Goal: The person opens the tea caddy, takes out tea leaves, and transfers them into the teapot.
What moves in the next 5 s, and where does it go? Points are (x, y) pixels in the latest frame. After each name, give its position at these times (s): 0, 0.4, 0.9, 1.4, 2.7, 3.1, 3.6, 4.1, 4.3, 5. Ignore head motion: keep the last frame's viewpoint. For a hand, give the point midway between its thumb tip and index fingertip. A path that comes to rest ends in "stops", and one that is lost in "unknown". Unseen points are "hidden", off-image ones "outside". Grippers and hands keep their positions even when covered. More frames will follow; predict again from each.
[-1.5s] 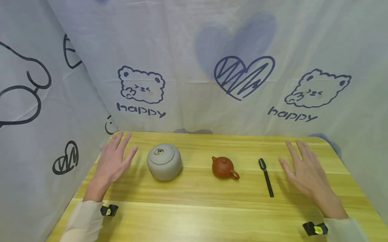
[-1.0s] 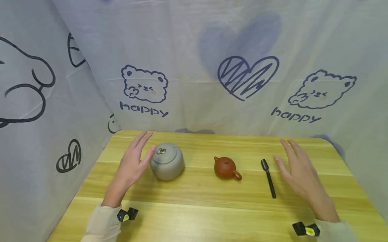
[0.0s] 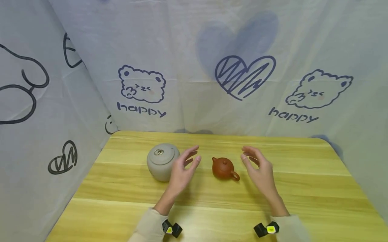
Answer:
red clay teapot lid: (224, 163) (224, 163) (224, 163) (223, 164) (222, 163) (223, 164) (229, 169) (233, 175) (234, 179) (235, 186)
left hand: (199, 150) (204, 153) (208, 156) (212, 157) (210, 161) stops
right hand: (240, 150) (233, 154) (225, 157) (222, 159) (219, 159) (221, 158) (227, 163) (231, 171) (232, 174) (232, 179)

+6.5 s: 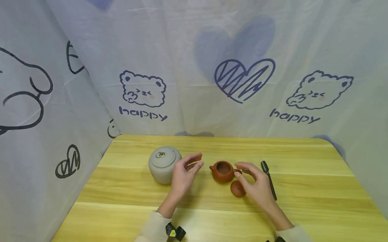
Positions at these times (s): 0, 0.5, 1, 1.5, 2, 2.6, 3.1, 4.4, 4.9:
grey tea caddy lid: (164, 157) (164, 157) (164, 157) (164, 157) (164, 157) (164, 157) (164, 157) (154, 156) (145, 156)
left hand: (201, 156) (180, 150) (164, 148) (161, 152) (161, 154) (161, 152) (161, 151) (151, 148) (144, 148)
right hand: (232, 167) (216, 159) (202, 155) (188, 156) (178, 159) (175, 160) unknown

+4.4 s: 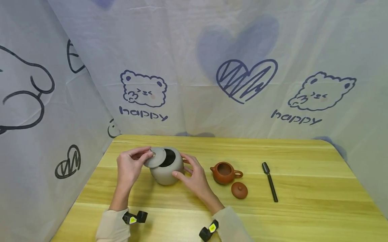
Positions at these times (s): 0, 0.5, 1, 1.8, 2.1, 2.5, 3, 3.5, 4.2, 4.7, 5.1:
grey tea caddy lid: (155, 157) (146, 157) (138, 158) (138, 168) stops
left hand: (152, 149) (144, 148) (136, 150) (137, 158) (137, 160) (137, 161) (136, 163) (137, 161) (147, 155) (158, 157) (159, 157)
right hand: (176, 160) (176, 161) (176, 161) (176, 161) (176, 161) (176, 161) (176, 161) (176, 160) (182, 158) (197, 160) (213, 162)

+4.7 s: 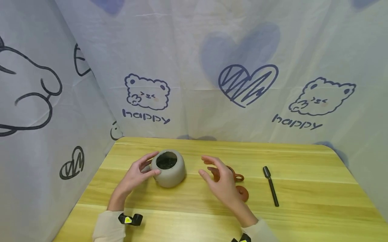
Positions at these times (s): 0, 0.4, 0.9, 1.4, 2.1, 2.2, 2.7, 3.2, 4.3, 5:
black tea scoop: (272, 186) (272, 186) (272, 186) (272, 186) (268, 184) (269, 184) (268, 182) (270, 176) (256, 155) (233, 151)
right hand: (199, 162) (215, 164) (240, 168) (261, 174) (266, 186) (267, 186) (269, 183) (276, 172) (267, 155) (247, 151)

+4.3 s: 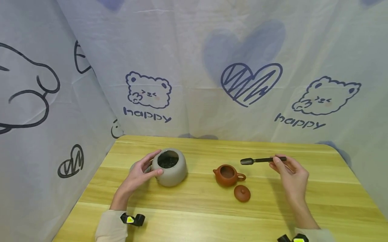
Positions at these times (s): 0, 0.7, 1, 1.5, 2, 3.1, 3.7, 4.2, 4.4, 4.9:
black tea scoop: (263, 160) (241, 157) (230, 150) (209, 146) (190, 143) (174, 153) stops
right hand: (270, 155) (249, 151) (238, 147) (219, 143) (199, 139) (174, 148) (176, 151) (179, 149) (180, 148) (183, 148)

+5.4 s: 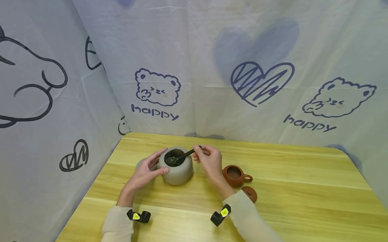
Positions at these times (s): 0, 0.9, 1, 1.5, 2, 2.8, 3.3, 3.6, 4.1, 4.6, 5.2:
black tea scoop: (187, 154) (192, 151) (194, 151) (206, 150) (224, 152) (245, 162) (251, 166) (251, 167) (248, 168) (246, 169) (246, 165)
right hand: (193, 146) (202, 142) (204, 142) (216, 142) (234, 144) (255, 154) (259, 158) (259, 159) (253, 160) (249, 165) (251, 161)

